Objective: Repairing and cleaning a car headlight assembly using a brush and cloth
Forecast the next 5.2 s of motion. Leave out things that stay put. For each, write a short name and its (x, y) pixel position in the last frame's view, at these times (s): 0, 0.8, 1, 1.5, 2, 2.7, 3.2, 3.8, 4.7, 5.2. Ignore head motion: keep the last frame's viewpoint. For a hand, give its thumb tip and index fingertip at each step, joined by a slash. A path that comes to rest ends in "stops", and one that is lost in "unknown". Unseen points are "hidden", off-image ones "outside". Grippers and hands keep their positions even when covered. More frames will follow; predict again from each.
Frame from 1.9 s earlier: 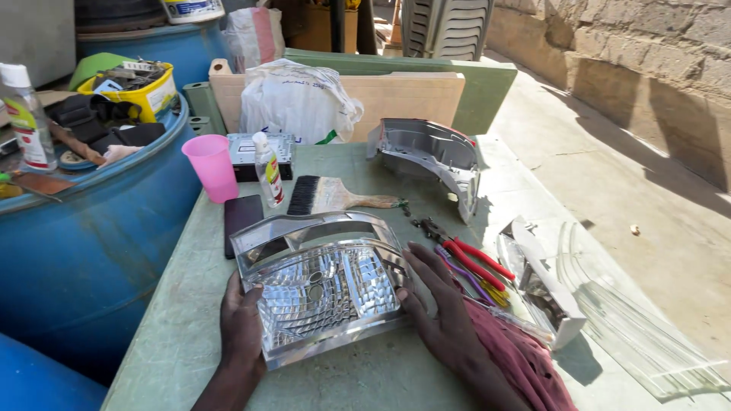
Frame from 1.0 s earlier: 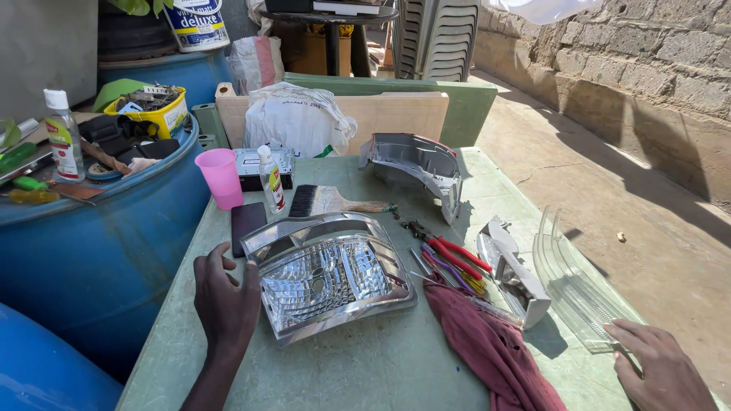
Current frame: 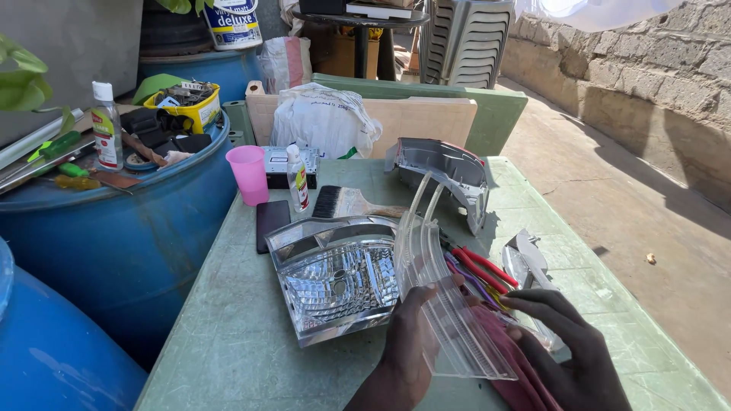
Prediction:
clear curved plastic lens: (443, 299) (406, 314) (410, 315) (427, 369) outside outside outside (373, 401) outside outside
maroon cloth: (520, 365) (520, 365) (520, 365) (541, 390) outside outside outside outside outside outside
left hand: (435, 289)/(434, 257) (386, 291)/(416, 268) (383, 293)/(415, 272) (385, 320)/(421, 288) (358, 388)/(409, 343) (342, 397)/(406, 357) (363, 396)/(418, 369) (324, 362)/(382, 331) (377, 358)/(367, 383) (363, 352)/(355, 371)
right hand: (512, 333)/(501, 302) (490, 250)/(487, 269) (490, 268)/(490, 271) (540, 333)/(535, 293) outside outside outside outside outside/(573, 368) outside

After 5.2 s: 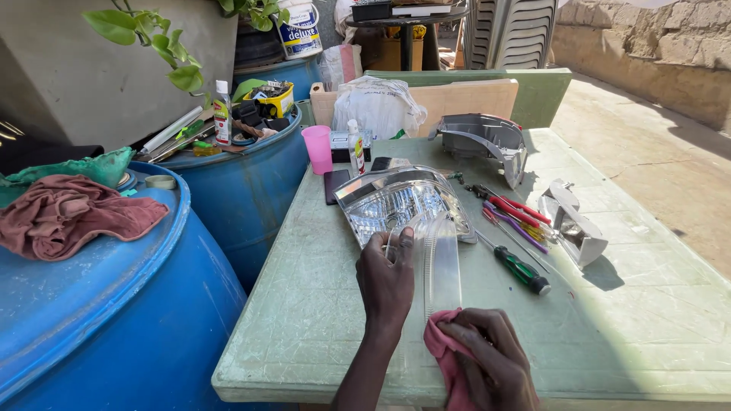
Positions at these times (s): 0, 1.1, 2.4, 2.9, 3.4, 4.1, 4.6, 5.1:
chrome headlight reflector housing: (397, 202) (397, 202) (397, 202) (397, 202) (402, 204) (388, 189) (383, 195) (389, 173)
clear curved plastic lens: (434, 280) (432, 301) (439, 242) (493, 218) (499, 230) (494, 212) (492, 208) (485, 213)
maroon cloth: (451, 360) (469, 329) (586, 224) stops
left hand: (407, 229)/(403, 250) (412, 234)/(409, 261) (397, 214)/(408, 206) (358, 173)/(337, 154) (393, 202)/(389, 170) (382, 190)/(353, 182) (382, 196)/(353, 183) (383, 193)/(349, 178)
right hand: (456, 343)/(436, 325) (452, 276)/(435, 255) (511, 209)/(490, 204) (522, 203)/(511, 194) (531, 219)/(519, 207) (527, 212)/(522, 191) (524, 210)/(517, 191) (506, 222)/(495, 201)

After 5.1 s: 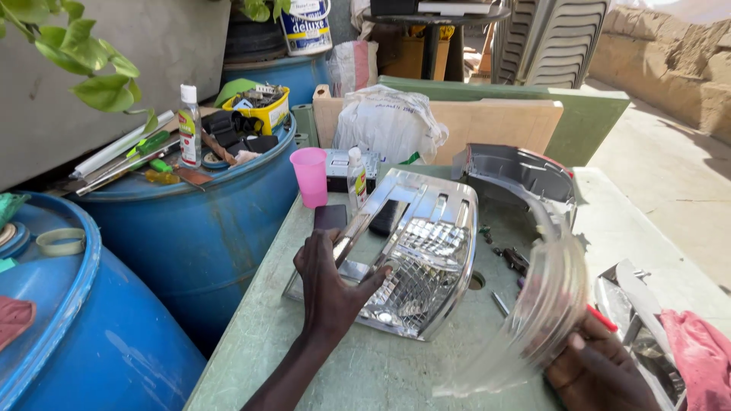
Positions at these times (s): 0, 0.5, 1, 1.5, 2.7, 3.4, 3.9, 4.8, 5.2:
chrome headlight reflector housing: (403, 253) (394, 251) (392, 248) (390, 252) (395, 260) (391, 276) (395, 274) stops
clear curved plastic lens: (537, 314) (439, 275) (426, 272) (425, 271) (424, 269) (420, 278) stops
left hand: (391, 267)/(346, 240) (390, 273)/(341, 250) (382, 265)/(345, 249) (393, 274)/(350, 245) (387, 296)/(355, 229) (383, 348)/(388, 258) (388, 341)/(391, 265) (392, 345)/(393, 261) (391, 330)/(392, 261)
right hand: (572, 341)/(551, 295) (469, 301)/(461, 281) (446, 311)/(447, 303) (444, 302)/(447, 305) (445, 293)/(448, 293) (455, 275)/(452, 284) (452, 282)/(456, 271) (466, 284)/(469, 264) (461, 284)/(469, 258)

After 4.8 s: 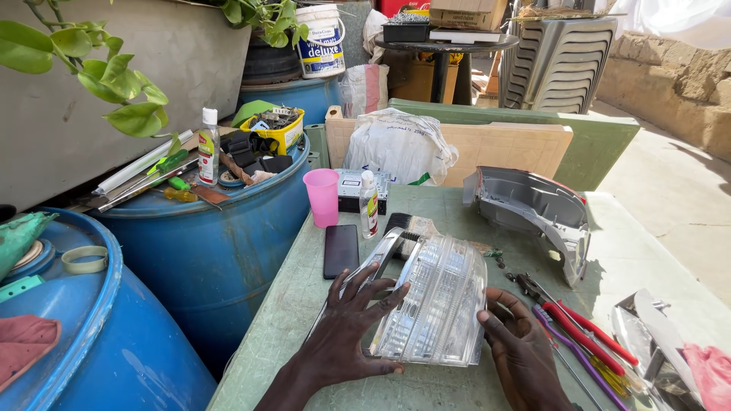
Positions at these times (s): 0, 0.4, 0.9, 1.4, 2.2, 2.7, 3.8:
chrome headlight reflector housing: (413, 299) (413, 300) (412, 300) (410, 304) (435, 285) (431, 282) (445, 294)
clear curved plastic lens: (440, 301) (439, 302) (436, 302) (435, 304) (462, 292) (457, 289) (466, 301)
left hand: (406, 373)/(408, 287) (406, 359)/(407, 288) (404, 360)/(408, 293) (381, 299)/(364, 274) (395, 318)/(367, 312) (390, 313)/(372, 300) (473, 226)/(448, 220)
right hand: (481, 313)/(484, 291) (476, 312)/(483, 286) (469, 320)/(479, 289) (456, 326)/(452, 303) (466, 324)/(485, 279) (492, 288)/(482, 264) (498, 295)/(488, 266)

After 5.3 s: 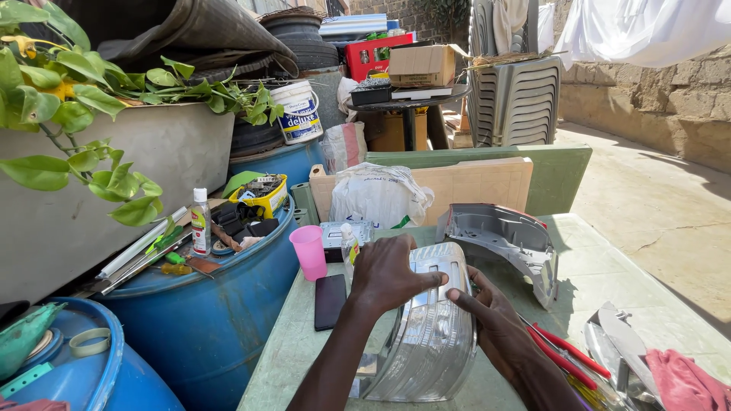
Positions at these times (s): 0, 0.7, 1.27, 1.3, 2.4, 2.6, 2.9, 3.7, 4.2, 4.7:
chrome headlight reflector housing: (418, 325) (417, 326) (415, 301) (410, 304) (384, 360) (398, 368) (404, 366) (365, 354) stops
clear curved plastic lens: (434, 331) (434, 326) (443, 300) (436, 303) hidden hidden hidden hidden hidden hidden
left hand: (446, 276)/(413, 257) (445, 266)/(416, 245) (400, 353)/(384, 319) (408, 373)/(384, 325) (318, 312)/(325, 331) (343, 325)/(353, 321) (361, 345)/(357, 331) (317, 326)/(323, 340) stops
right hand: (449, 292)/(446, 264) (438, 338)/(460, 276) (419, 357)/(450, 319) (413, 360)/(445, 331) (427, 352)/(420, 369) (447, 364)/(438, 364) (445, 362)/(435, 359) (546, 330)/(543, 319) (537, 354)/(532, 327) (514, 289)/(504, 292)

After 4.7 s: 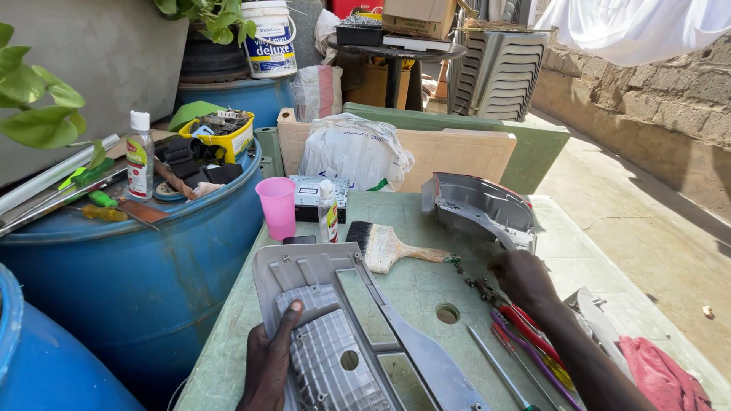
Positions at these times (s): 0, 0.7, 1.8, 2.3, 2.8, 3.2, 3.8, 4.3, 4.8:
chrome headlight reflector housing: (348, 337) (350, 343) (359, 362) stops
small screw: hidden (445, 262) (337, 305) stops
left hand: (297, 303)/(299, 320) (306, 308)/(296, 341) (328, 321)/(300, 360) (328, 322)/(304, 360) (328, 322)/(302, 362) (328, 322)/(306, 362) (328, 323)/(302, 361) stops
right hand: (502, 271)/(490, 272) (451, 265)/(443, 259) (341, 306)/(341, 313) (334, 307)/(347, 315) (338, 311)/(343, 320) (334, 313)/(345, 315) (345, 311)/(345, 316) (341, 312)/(346, 318) (337, 312)/(345, 314)

